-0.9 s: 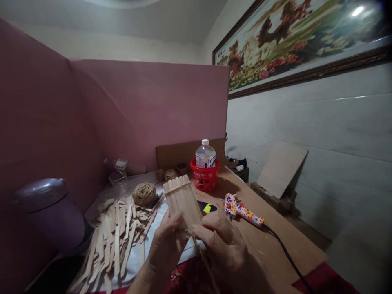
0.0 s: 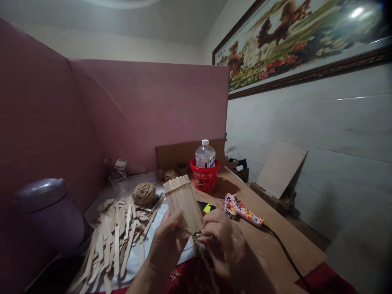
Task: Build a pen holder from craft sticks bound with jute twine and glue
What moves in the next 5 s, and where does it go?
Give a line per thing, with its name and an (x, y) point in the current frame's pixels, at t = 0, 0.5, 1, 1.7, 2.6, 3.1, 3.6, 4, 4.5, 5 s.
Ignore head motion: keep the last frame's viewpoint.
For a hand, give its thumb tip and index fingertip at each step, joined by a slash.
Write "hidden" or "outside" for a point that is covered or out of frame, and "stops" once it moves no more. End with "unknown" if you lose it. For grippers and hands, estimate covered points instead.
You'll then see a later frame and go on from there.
left hand: (184, 215)/(183, 208) (183, 214)/(185, 205) (183, 216)/(182, 211) (183, 215)/(183, 209) (181, 215)/(182, 205) (180, 215)/(181, 208) (181, 215)/(181, 205) (184, 215)/(183, 212) (179, 212)/(182, 199) (178, 207)/(178, 197)
right hand: (208, 234)/(202, 238) (206, 234)/(195, 228) (208, 238)/(195, 233) (208, 234)/(196, 230) (205, 237)/(196, 235) (207, 238)/(197, 229) (207, 240)/(200, 244) (204, 243)/(194, 235) (214, 251)/(213, 262) (241, 216)/(236, 203)

